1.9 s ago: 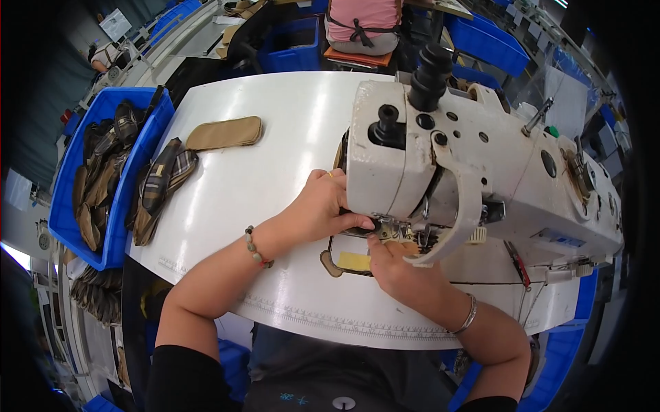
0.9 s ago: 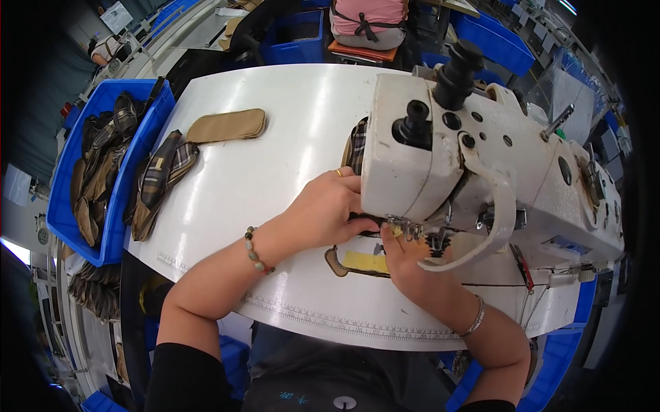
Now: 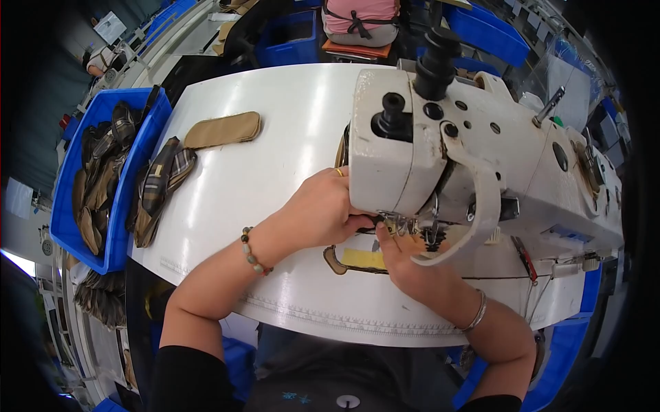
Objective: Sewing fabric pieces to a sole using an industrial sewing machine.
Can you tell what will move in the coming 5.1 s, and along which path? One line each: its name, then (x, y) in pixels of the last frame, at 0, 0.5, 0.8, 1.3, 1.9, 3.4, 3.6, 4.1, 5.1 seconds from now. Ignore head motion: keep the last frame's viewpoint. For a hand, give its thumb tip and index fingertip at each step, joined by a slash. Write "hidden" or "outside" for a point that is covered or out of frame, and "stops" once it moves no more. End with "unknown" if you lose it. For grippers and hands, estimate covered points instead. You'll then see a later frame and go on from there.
plaid zip pouch with tan base: (344, 163) (348, 158) (344, 155) (317, 169) (310, 180) (309, 191) (311, 206) (315, 199) (310, 211)
left hand: (366, 224)/(374, 212) (370, 220)/(372, 207) (372, 218)/(369, 206) (374, 218)/(378, 204) (373, 214)/(377, 196) (346, 245)/(348, 238) (358, 261)/(360, 256) (360, 252)/(363, 246) (349, 225)/(372, 215)
right hand: (395, 249)/(384, 228) (394, 253)/(384, 233) (394, 253)/(383, 232) (391, 247)/(386, 239) (385, 256)/(374, 235) (385, 238)/(381, 230) (387, 236)/(379, 230) (387, 242)/(385, 241) (377, 246)/(381, 244)

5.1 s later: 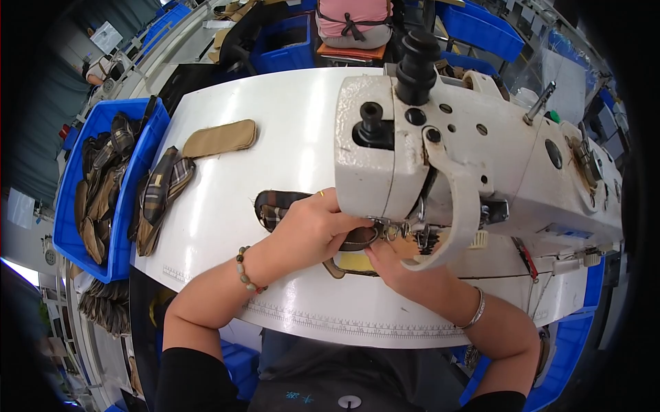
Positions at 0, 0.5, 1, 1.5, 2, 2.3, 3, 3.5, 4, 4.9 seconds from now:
plaid zip pouch with tan base: (307, 216) (307, 215) (309, 212) (309, 211) (306, 213) (307, 211) (310, 215) (307, 219) (309, 219) (311, 235)
left hand: (347, 228)/(368, 219) (345, 244)/(369, 232) (350, 239)/(370, 226) (356, 238)/(370, 227) (354, 237)/(369, 223) (347, 243)/(365, 229) (355, 240)/(370, 227) (357, 242)/(372, 226) (347, 241)/(368, 230) (353, 234)/(363, 223)
right hand: (374, 249)/(378, 247) (384, 261)/(382, 254) (383, 268)/(379, 260) (376, 263)/(372, 245) (379, 256)/(377, 247) (373, 256)/(375, 253) (388, 262)/(378, 238) (395, 259)/(379, 233) (381, 255)/(378, 247) (379, 255)/(380, 251)

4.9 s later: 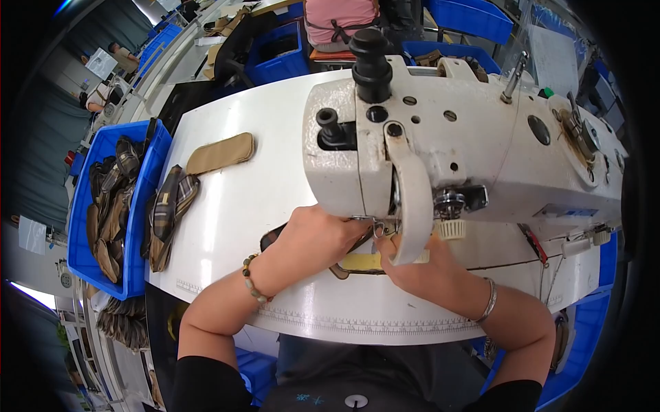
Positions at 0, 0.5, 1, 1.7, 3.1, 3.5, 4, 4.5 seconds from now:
plaid zip pouch with tan base: (315, 239) (328, 257) (332, 269) (338, 270) (353, 275) (349, 269) (349, 262) (350, 259)
left hand: (355, 235)/(365, 223) (347, 243)/(361, 230) (354, 241)/(365, 230) (349, 236)/(343, 238) (354, 266)/(374, 239) (358, 253)/(352, 242) (355, 270)/(355, 266) (349, 283)/(365, 271)
right hand: (384, 253)/(385, 249) (384, 254)/(385, 253) (387, 251)/(390, 250) (381, 260)/(389, 259) (373, 304)/(387, 266) (391, 271)/(382, 254) (374, 306)/(378, 302) (387, 284)/(388, 282)

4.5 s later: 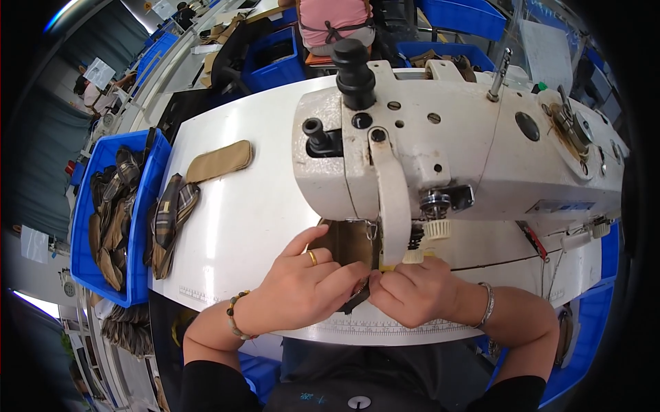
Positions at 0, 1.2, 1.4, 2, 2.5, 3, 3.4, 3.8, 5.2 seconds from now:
plaid zip pouch with tan base: (349, 262) (346, 259) (347, 258) (350, 260) (348, 241) (345, 238) (347, 238) (350, 236) (327, 191)
left hand: (348, 286)/(363, 273) (342, 275)/(352, 267) (342, 274)/(353, 261) (363, 289)/(371, 275) (362, 256)/(370, 241) (344, 278)/(360, 251) (350, 272)/(362, 258) (358, 277)/(371, 265) (352, 251)/(370, 237)
right hand: (386, 285)/(387, 284) (379, 298)/(382, 290) (379, 303)/(385, 297) (381, 308)/(388, 299) (386, 278)/(386, 266) (387, 282)/(383, 265) (387, 286)/(389, 276) (389, 295)/(386, 285) (389, 263)/(376, 244)

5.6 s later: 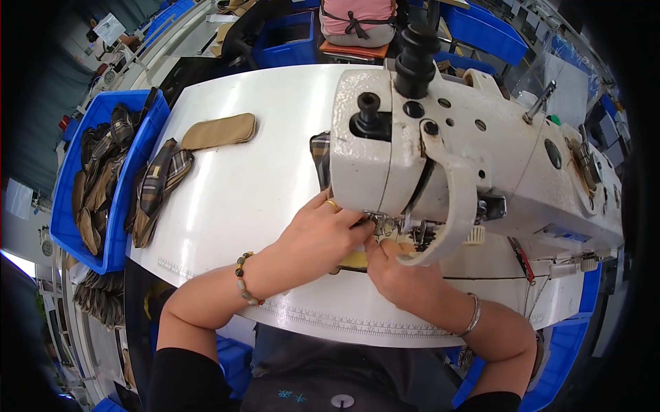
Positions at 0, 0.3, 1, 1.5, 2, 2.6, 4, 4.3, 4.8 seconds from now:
plaid zip pouch with tan base: (325, 173) (321, 177) (319, 179) (316, 183) (319, 177) (313, 188) (307, 189) (304, 190) (365, 302)
left hand: (347, 248)/(367, 229) (352, 238)/(367, 224) (343, 238)/(356, 223) (348, 237)/(360, 225) (345, 234)/(361, 220) (348, 241)/(360, 225) (352, 226)/(363, 214) (345, 227)/(356, 214) (362, 332)/(374, 335)
right hand: (378, 254)/(372, 240) (378, 242)/(377, 239) (387, 240)/(381, 227) (384, 238)/(376, 225) (389, 240)/(382, 231) (385, 253)/(375, 242) (385, 246)/(390, 245) (390, 242)/(389, 237) (420, 307)/(424, 286)

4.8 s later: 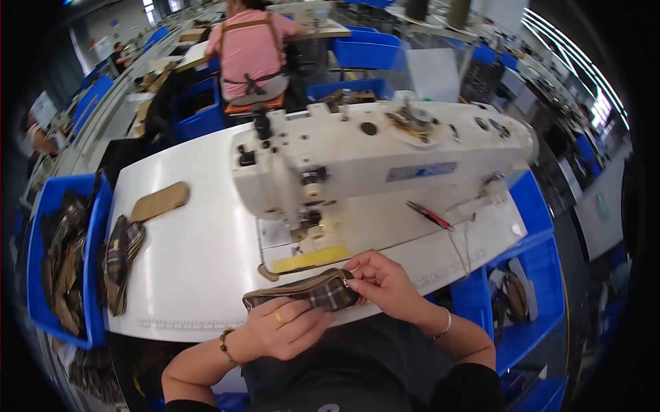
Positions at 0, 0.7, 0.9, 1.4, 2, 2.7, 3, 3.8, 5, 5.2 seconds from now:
tan oval fabric piece: (161, 201) (161, 201) (153, 206) (220, 257) (242, 260) stops
plaid zip pouch upper: (117, 252) (117, 252) (117, 252) (117, 252) (120, 251) (285, 307) (292, 324) (284, 321) (293, 333) (289, 321)
left hand: (315, 318)/(323, 314) (175, 209)/(174, 207) (170, 200)/(168, 199) (254, 257)/(248, 256) (115, 253)/(111, 260) (264, 302)/(262, 297) (291, 292)/(294, 310) (300, 309)/(298, 298) (309, 342)/(316, 335) (303, 314)/(310, 308)
right hand: (353, 283)/(348, 267) (474, 262)/(478, 256) (366, 275)/(362, 270) (297, 301)/(281, 279) (299, 295)/(289, 270) (306, 288)/(294, 283) (315, 311)/(305, 304) (304, 302)/(298, 298) (315, 327)/(323, 321) (305, 296)/(314, 298)

